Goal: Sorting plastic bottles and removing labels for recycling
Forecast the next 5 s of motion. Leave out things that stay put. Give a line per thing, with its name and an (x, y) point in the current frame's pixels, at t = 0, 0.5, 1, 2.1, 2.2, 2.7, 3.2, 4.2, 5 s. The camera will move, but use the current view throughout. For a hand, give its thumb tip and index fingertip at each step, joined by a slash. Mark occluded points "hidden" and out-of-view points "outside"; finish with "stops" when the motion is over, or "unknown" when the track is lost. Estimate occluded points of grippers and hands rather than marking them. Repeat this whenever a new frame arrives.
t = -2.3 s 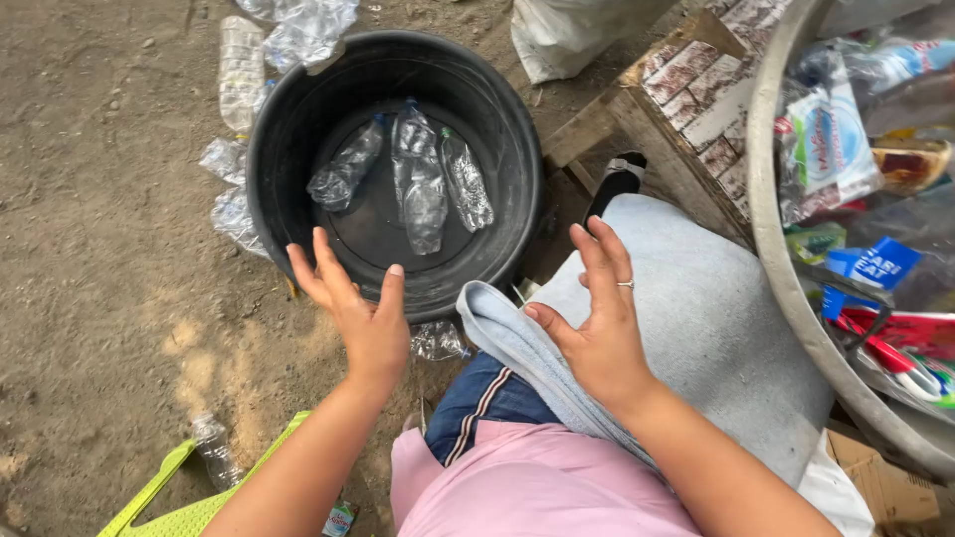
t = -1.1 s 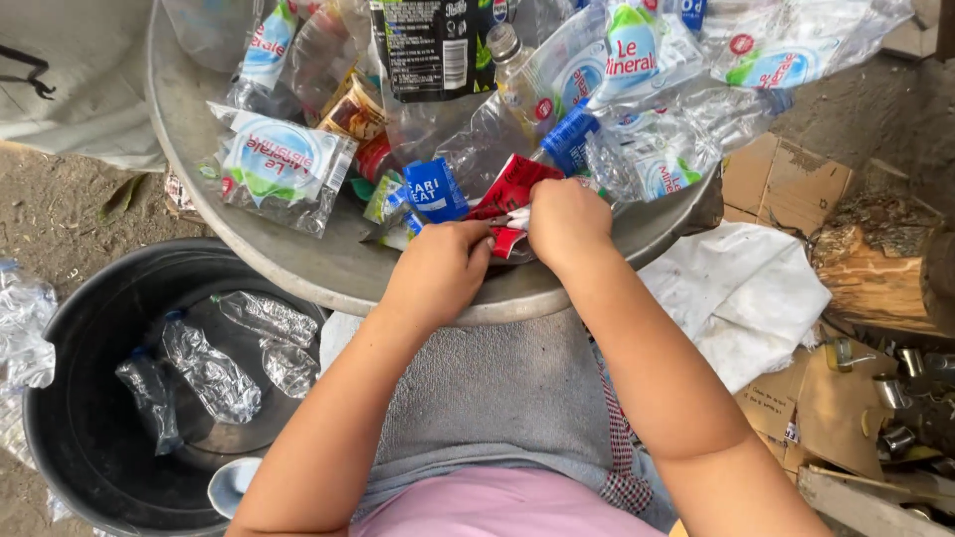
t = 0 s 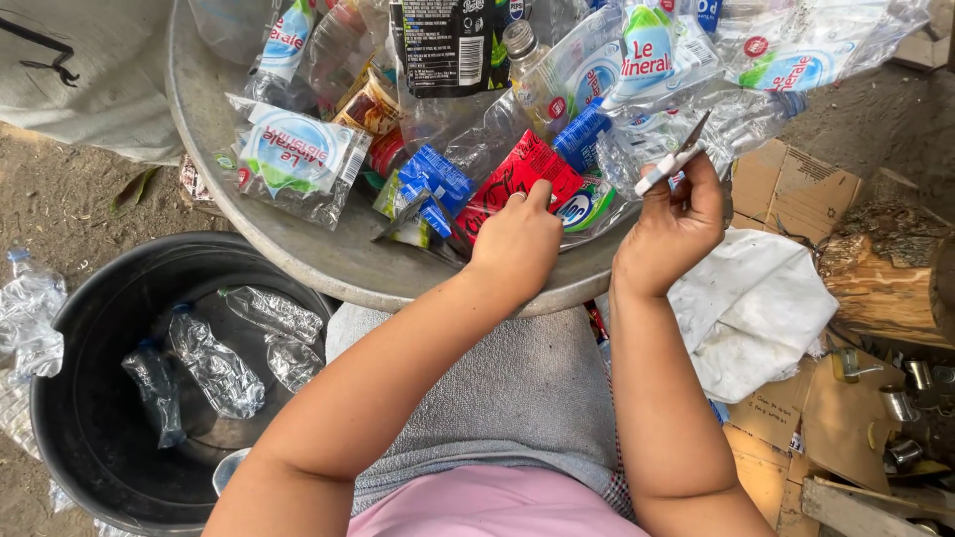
clear Joy dish soap bottle: (579, 206) (547, 207) (462, 114) (433, 141) (441, 141) (460, 161) (450, 163) (456, 189) (461, 192)
white-handled scissors: (671, 161) (722, 168) (671, 167) (538, 244) (538, 244) hidden hidden hidden hidden
yellow and red offer sticker: hidden hidden hidden (384, 39) (400, 40) (427, 72) (439, 79) hidden hidden
left hand: (538, 240)/(542, 228) (472, 198)/(487, 189) (338, 193)/(335, 81) (363, 111)/(347, 87) (373, 111)/(361, 96) (409, 132)/(428, 136) (417, 137)/(425, 131) (423, 156)/(421, 156) (430, 157)/(425, 161)
right hand: (644, 161)/(681, 149) (671, 173)/(704, 153) (634, 170)/(660, 149) (556, 151)/(569, 115) (510, 139)/(541, 75) (506, 164)/(536, 109) (442, 96)/(454, 55) (439, 97)/(458, 93) (444, 99)/(459, 99)

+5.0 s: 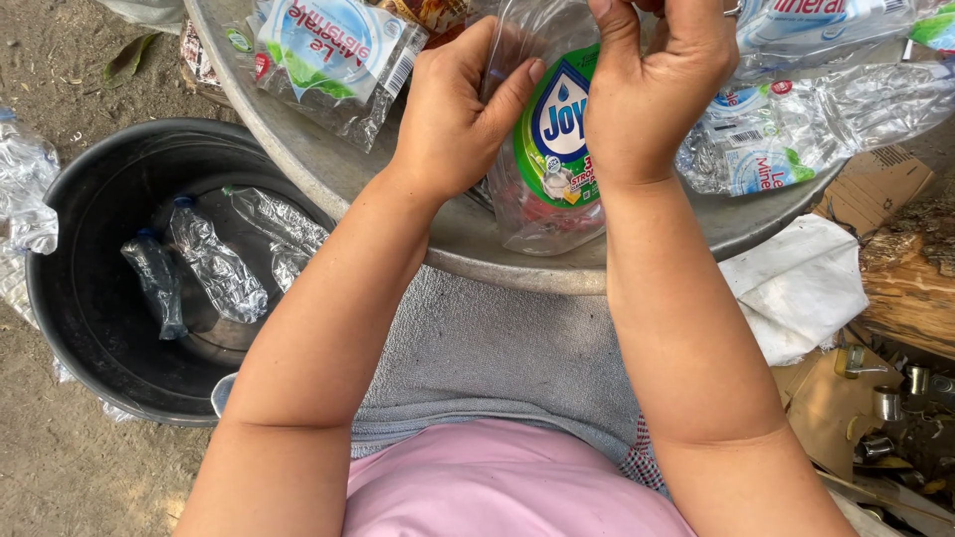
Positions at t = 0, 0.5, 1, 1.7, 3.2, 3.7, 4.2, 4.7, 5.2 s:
clear Joy dish soap bottle: (552, 119) (548, 120) (553, 114) (561, 94) (548, 83) outside outside (611, 30) (460, 12)
yellow and red offer sticker: hidden hidden outside outside outside outside outside (586, 168) (498, 94)
left hand: (539, 66)/(530, 71) (533, 68)/(527, 71) (533, 68)/(525, 70) (534, 79)/(518, 79) (519, 64)/(497, 78) (392, 9)/outside (508, 35)/(497, 4) (523, 60)/(557, 22) (423, 22)/outside
right hand: outside outside outside outside outside (578, 88)/(631, 130) (631, 18)/outside outside (493, 149)/(507, 91)

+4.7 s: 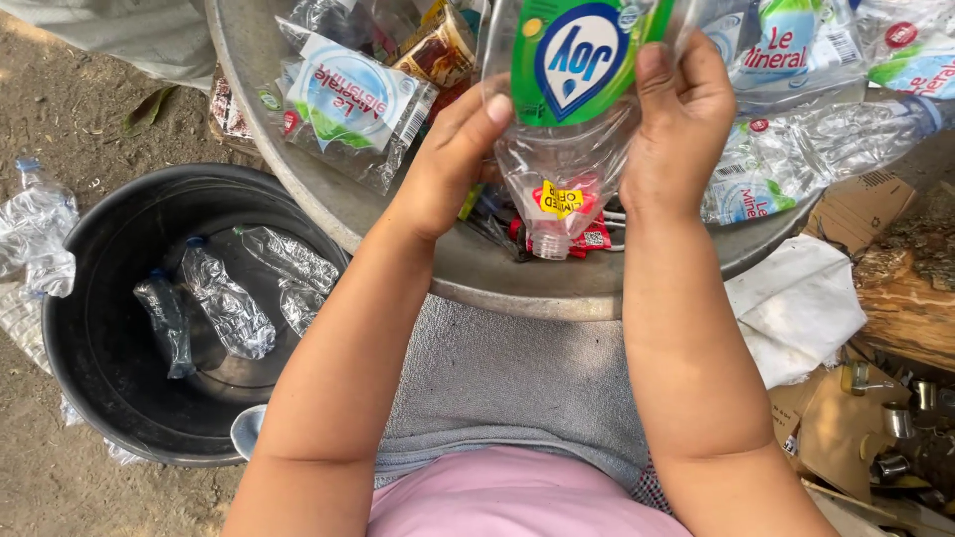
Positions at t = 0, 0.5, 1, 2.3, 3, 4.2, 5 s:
clear Joy dish soap bottle: (575, 82) (445, 72) (450, 90) (455, 103) (454, 94) (433, 16) outside
yellow and red offer sticker: (561, 198) (480, 138) (474, 133) (473, 132) (480, 123) (491, 109) (514, 119)
left hand: (500, 110)/(529, 76) (413, 81)/(421, 61) (414, 80)/(410, 60) (414, 81)/(408, 76) (418, 75)/(421, 61) (427, 62)/(433, 52) (436, 62)/(444, 55)
right hand: (649, 52)/(657, 25) (478, 185)/(488, 136) (484, 158)/(475, 147) (471, 158)/(470, 129) (491, 136)/(487, 129) (488, 120)/(489, 131) (480, 165)/(512, 115)

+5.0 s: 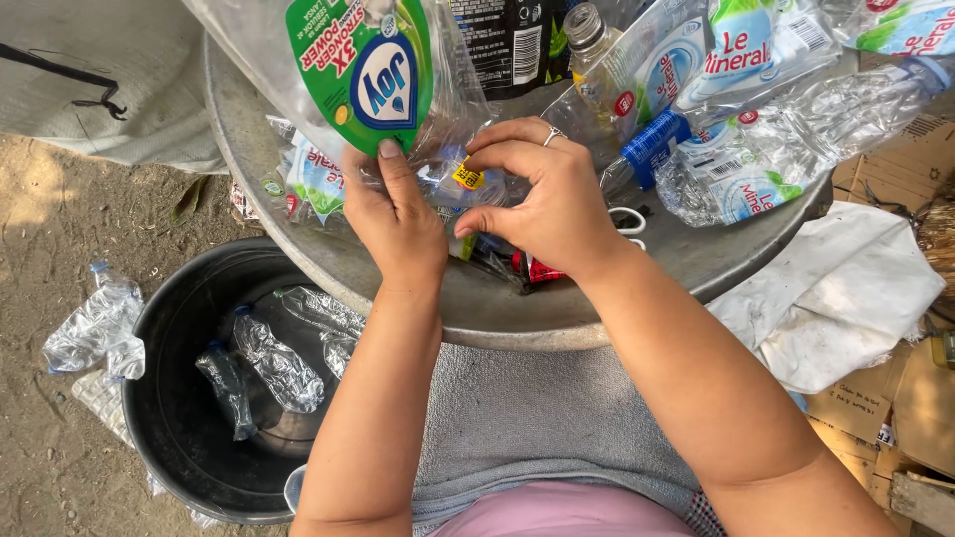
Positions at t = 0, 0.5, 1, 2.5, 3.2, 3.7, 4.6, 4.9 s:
clear Joy dish soap bottle: (373, 72) (363, 88) (360, 89) (361, 85) (381, 91) (378, 101) (365, 97) (362, 105)
yellow and red offer sticker: (469, 176) (477, 153) (490, 152) (477, 164) (495, 152) (493, 156) (512, 142) (523, 134)
left hand: (385, 142)/(394, 132) (470, 172)/(440, 128) (469, 173)/(450, 132) (452, 162)/(438, 129) (455, 160)/(458, 145) (442, 155)/(452, 161) (444, 168)/(437, 140) (444, 170)/(439, 144)
right hand: (445, 225)/(467, 172) (466, 178)/(476, 174) (475, 170)/(492, 174) (510, 126)/(500, 134) (490, 149)/(515, 157) (499, 143)/(517, 151) (529, 135)/(529, 129) (540, 123)/(546, 117)

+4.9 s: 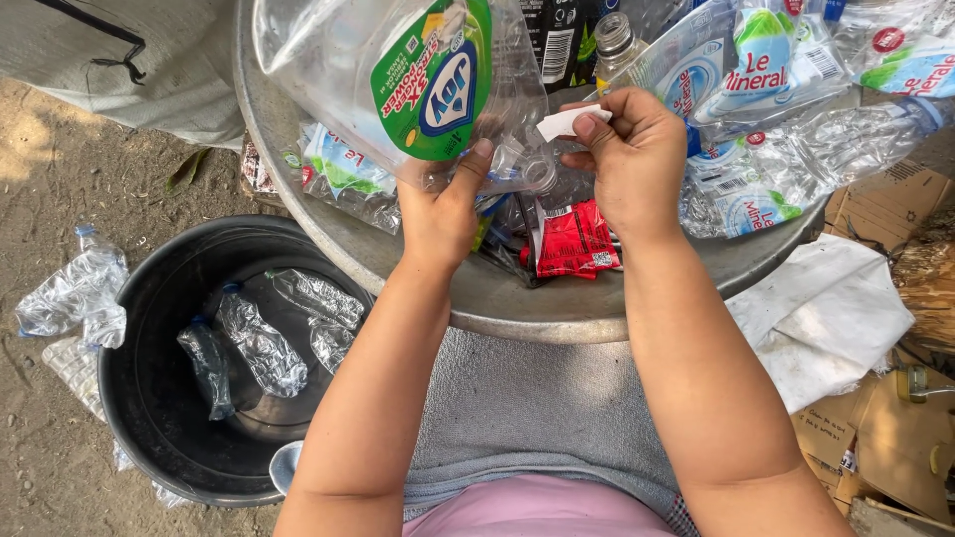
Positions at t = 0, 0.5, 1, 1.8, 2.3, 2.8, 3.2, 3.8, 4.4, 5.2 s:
clear Joy dish soap bottle: (415, 78) (393, 78) (390, 82) (409, 86) (424, 81) (450, 67) (562, 197) (522, 140) (553, 113) (533, 124)
yellow and red offer sticker: (573, 122) (597, 124) hidden hidden (562, 254) stops
left hand: (484, 151)/(483, 126) (467, 140)/(468, 128) (460, 132)/(457, 115) (469, 132)/(471, 117) (476, 139)/(474, 121) (491, 142)/(499, 129) (483, 145)/(477, 118) (468, 144)/(461, 107) (509, 185)/(518, 142) (508, 148)/(505, 144)
right hand: (580, 119)/(587, 114) (592, 129)/(596, 112) (561, 265)/(557, 262) (562, 281)/(558, 273) (564, 219)/(568, 212) (593, 107)/(609, 79) (595, 107)/(608, 90) (608, 101)/(615, 60) (626, 102)/(661, 44) (529, 188)/(546, 179)

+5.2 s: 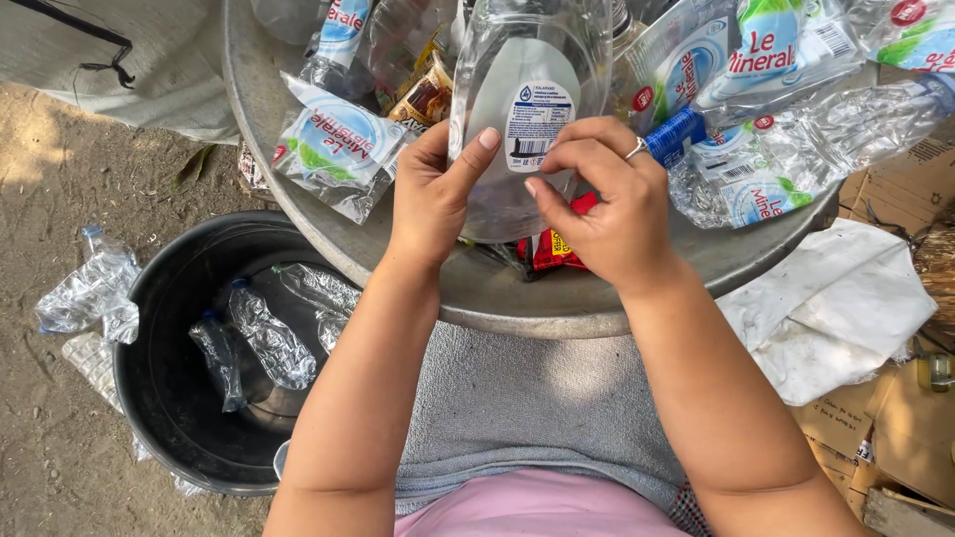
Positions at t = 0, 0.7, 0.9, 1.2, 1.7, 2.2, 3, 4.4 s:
clear Joy dish soap bottle: (525, 112) (519, 145) (525, 147) (529, 146) (524, 165) stops
left hand: (500, 138)/(497, 134) (503, 137)/(511, 136) (509, 138)/(517, 134) (512, 140)/(520, 136) (506, 141)/(515, 135) (505, 143)/(517, 142) (507, 141)/(518, 137) (488, 133)/(493, 132)
right hand: (523, 179)/(539, 168) (520, 198)/(541, 190) (522, 199)/(545, 190) (521, 197)/(547, 190) (525, 202)/(552, 175) (523, 205)/(549, 181) (540, 197)/(546, 186) (531, 176)/(534, 186)

